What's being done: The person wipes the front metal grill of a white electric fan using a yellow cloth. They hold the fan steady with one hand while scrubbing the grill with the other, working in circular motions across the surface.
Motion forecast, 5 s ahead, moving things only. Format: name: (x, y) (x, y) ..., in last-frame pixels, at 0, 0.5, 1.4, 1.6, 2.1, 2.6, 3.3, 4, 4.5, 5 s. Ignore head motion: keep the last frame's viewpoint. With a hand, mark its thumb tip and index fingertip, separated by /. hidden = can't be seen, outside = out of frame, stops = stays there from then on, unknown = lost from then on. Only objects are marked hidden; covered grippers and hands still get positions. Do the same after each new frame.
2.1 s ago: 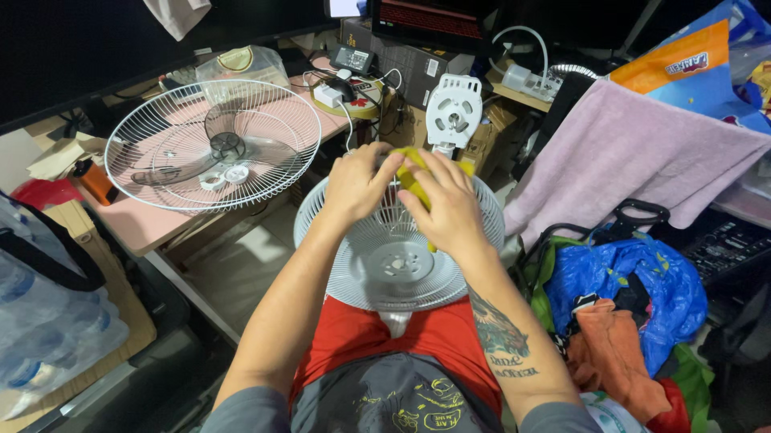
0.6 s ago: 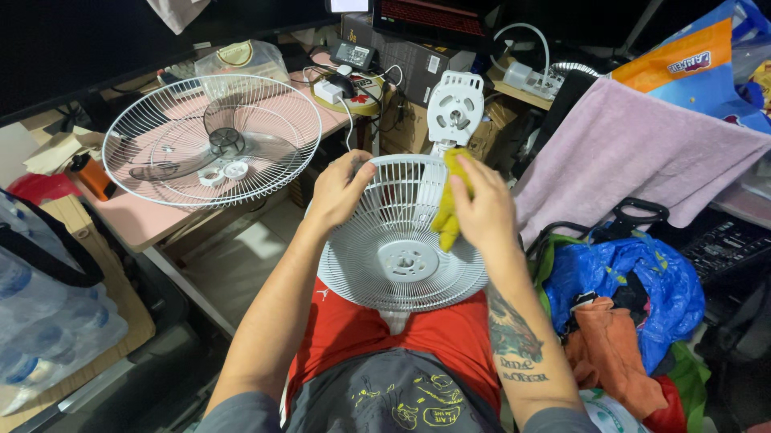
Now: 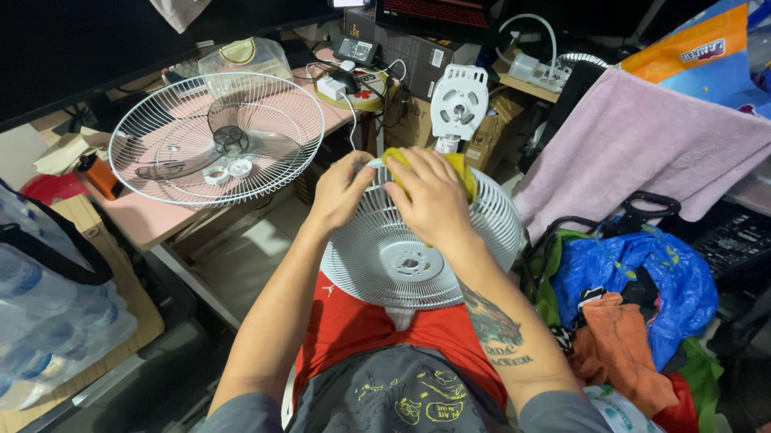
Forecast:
yellow cloth: (429, 174) (438, 188) (447, 185) (467, 186) (497, 165) (442, 185) (465, 194) (442, 183) (450, 185) (434, 180)
left hand: (371, 169)/(372, 163) (338, 167)/(351, 170) (412, 156)/(399, 155) (412, 155)/(397, 156) (412, 153)/(399, 155) (409, 155)/(397, 157) (405, 154)/(395, 157) (377, 154)/(376, 158) (362, 156)/(365, 165) (352, 158)/(357, 170)
right hand: (389, 186)/(392, 159) (435, 168)/(440, 147) (440, 186)/(452, 155) (466, 176)/(468, 160) (525, 136)/(513, 127) (441, 155)/(439, 139) (474, 174)/(476, 154) (442, 170)/(439, 146) (451, 170)/(456, 147) (429, 168)/(430, 144)

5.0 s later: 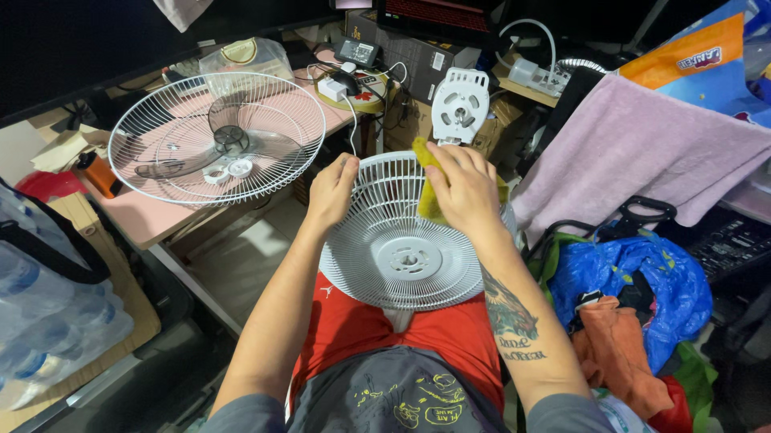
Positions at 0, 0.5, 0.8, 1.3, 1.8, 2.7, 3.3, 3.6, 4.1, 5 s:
yellow cloth: (435, 182) (465, 187) (441, 179) (421, 174) (434, 179) (440, 170) (429, 188) (430, 191) (432, 183) (440, 180)
left hand: (353, 159)/(357, 171) (339, 161)/(349, 171) (334, 166)/(349, 178) (369, 162)/(354, 137) (394, 151)/(379, 136) (381, 152)/(373, 157) (378, 153)/(372, 157) (380, 153)/(374, 156) (375, 152)/(370, 156) (365, 152)/(362, 164)
right hand: (431, 170)/(432, 146) (476, 172)/(474, 154) (435, 165)/(433, 145) (400, 164)/(397, 144) (434, 168)/(433, 145) (426, 172)/(422, 154) (440, 171)/(442, 142) (448, 160)/(449, 150) (433, 153)/(438, 140) (431, 171)/(441, 143)

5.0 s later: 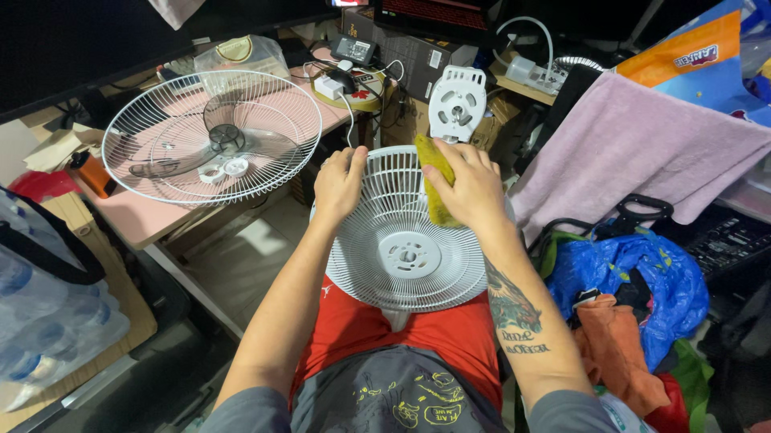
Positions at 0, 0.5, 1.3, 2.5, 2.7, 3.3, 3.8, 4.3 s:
white plastic fan grill: (408, 230) (405, 229) (406, 228) (409, 229) (405, 227) (425, 224) (418, 221) (416, 239)
yellow cloth: (437, 179) (417, 176) (453, 184) (429, 177) (430, 178) (437, 173) (449, 174) (438, 188)
left hand: (362, 152)/(359, 164) (373, 153)/(360, 142) (384, 140)/(372, 156) (383, 142)/(369, 159) (370, 139)/(363, 157) (371, 144)/(367, 163) (339, 155)/(340, 171) (337, 171)/(342, 181)
right hand: (428, 171)/(438, 142) (406, 170)/(417, 137) (447, 170)/(458, 143) (407, 175)/(414, 144) (420, 166)/(426, 139) (413, 169)/(422, 134) (446, 158)/(459, 128) (423, 171)/(435, 145)

